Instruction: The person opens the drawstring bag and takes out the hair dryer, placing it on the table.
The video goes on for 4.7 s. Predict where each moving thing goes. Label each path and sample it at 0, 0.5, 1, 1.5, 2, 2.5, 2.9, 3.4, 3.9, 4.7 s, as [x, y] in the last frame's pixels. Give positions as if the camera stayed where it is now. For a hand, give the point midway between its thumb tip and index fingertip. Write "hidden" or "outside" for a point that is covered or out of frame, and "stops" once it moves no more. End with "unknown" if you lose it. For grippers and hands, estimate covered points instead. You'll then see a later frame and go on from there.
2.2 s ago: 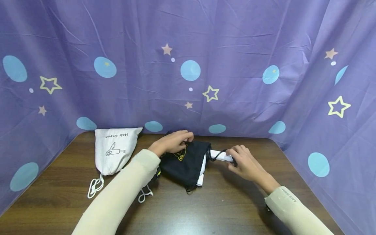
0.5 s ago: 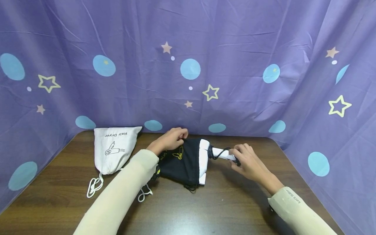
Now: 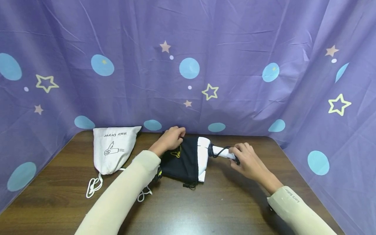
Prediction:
white hair dryer: [210, 152] [214, 151] [221, 149] [231, 145] [240, 142] [250, 139] [256, 139] [262, 140] stops
black drawstring bag: [178, 159] [174, 157] stops
left hand: [176, 138] [172, 141] [176, 142] [178, 144] [182, 156] [187, 174] [187, 177] stops
right hand: [227, 156] [232, 155] [239, 154] [249, 152] [255, 150] [262, 148] [265, 148] [269, 150] [270, 157] [266, 152]

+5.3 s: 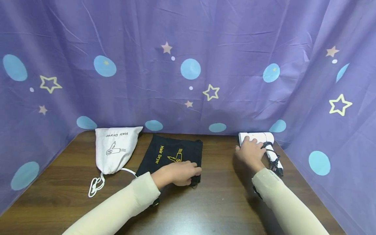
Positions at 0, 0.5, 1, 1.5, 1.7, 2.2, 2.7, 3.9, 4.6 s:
black drawstring bag: [173, 157] [173, 158] [173, 158] [172, 158] [172, 158] [172, 158] [174, 156] [189, 154] [197, 154]
left hand: [191, 178] [192, 180] [192, 181] [192, 180] [192, 180] [191, 180] [190, 181] [202, 181] [211, 181]
right hand: [239, 144] [212, 141] [195, 141] [189, 147] [188, 148] [189, 150] [194, 151] [209, 153] [217, 154]

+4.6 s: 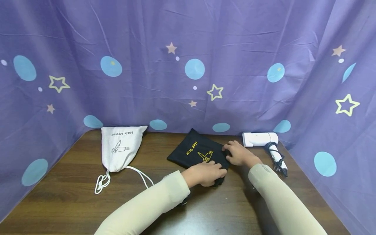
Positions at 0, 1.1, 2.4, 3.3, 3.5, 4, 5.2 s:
black drawstring bag: [200, 153] [216, 155] [230, 160] [235, 161] [237, 162] stops
left hand: [214, 180] [226, 181] [172, 158] [131, 141] [126, 141] [126, 144] [132, 147]
right hand: [220, 153] [237, 156] [249, 159] [254, 160] [255, 160] [255, 160] [244, 154]

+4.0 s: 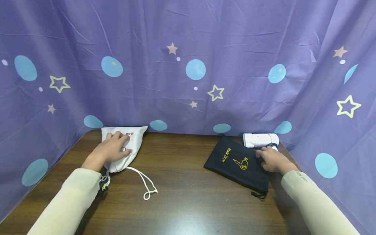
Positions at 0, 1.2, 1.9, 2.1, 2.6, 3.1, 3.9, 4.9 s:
white drawstring bag: [121, 148] [126, 148] [137, 149] [142, 149] [149, 150] [157, 151] [169, 153] [178, 157]
left hand: [126, 145] [132, 147] [143, 148] [148, 149] [156, 149] [162, 150] [175, 153] [181, 157]
right hand: [256, 161] [244, 155] [230, 156] [226, 155] [213, 154] [203, 156] [189, 155] [185, 154]

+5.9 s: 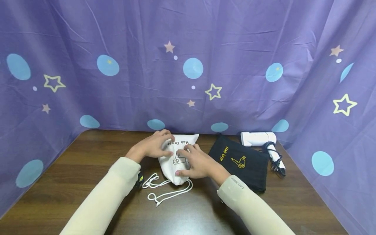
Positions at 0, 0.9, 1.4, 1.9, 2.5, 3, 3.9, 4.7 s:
white drawstring bag: [177, 157] [177, 154] [177, 152] [178, 153] [177, 149] [176, 144] [176, 139] [177, 140]
left hand: [169, 148] [171, 147] [170, 145] [168, 150] [173, 164] [178, 158] [174, 144] [175, 144]
right hand: [172, 163] [173, 165] [175, 163] [181, 170] [183, 161] [184, 151] [184, 143] [182, 143]

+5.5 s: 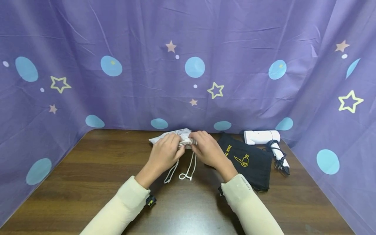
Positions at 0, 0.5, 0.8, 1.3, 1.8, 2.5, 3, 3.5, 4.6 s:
left hand: [176, 144] [173, 145] [171, 142] [170, 141] [171, 146] [171, 145] [169, 144] [168, 142] [163, 145]
right hand: [186, 141] [189, 140] [188, 142] [189, 141] [190, 141] [193, 139] [194, 139] [195, 139] [201, 139]

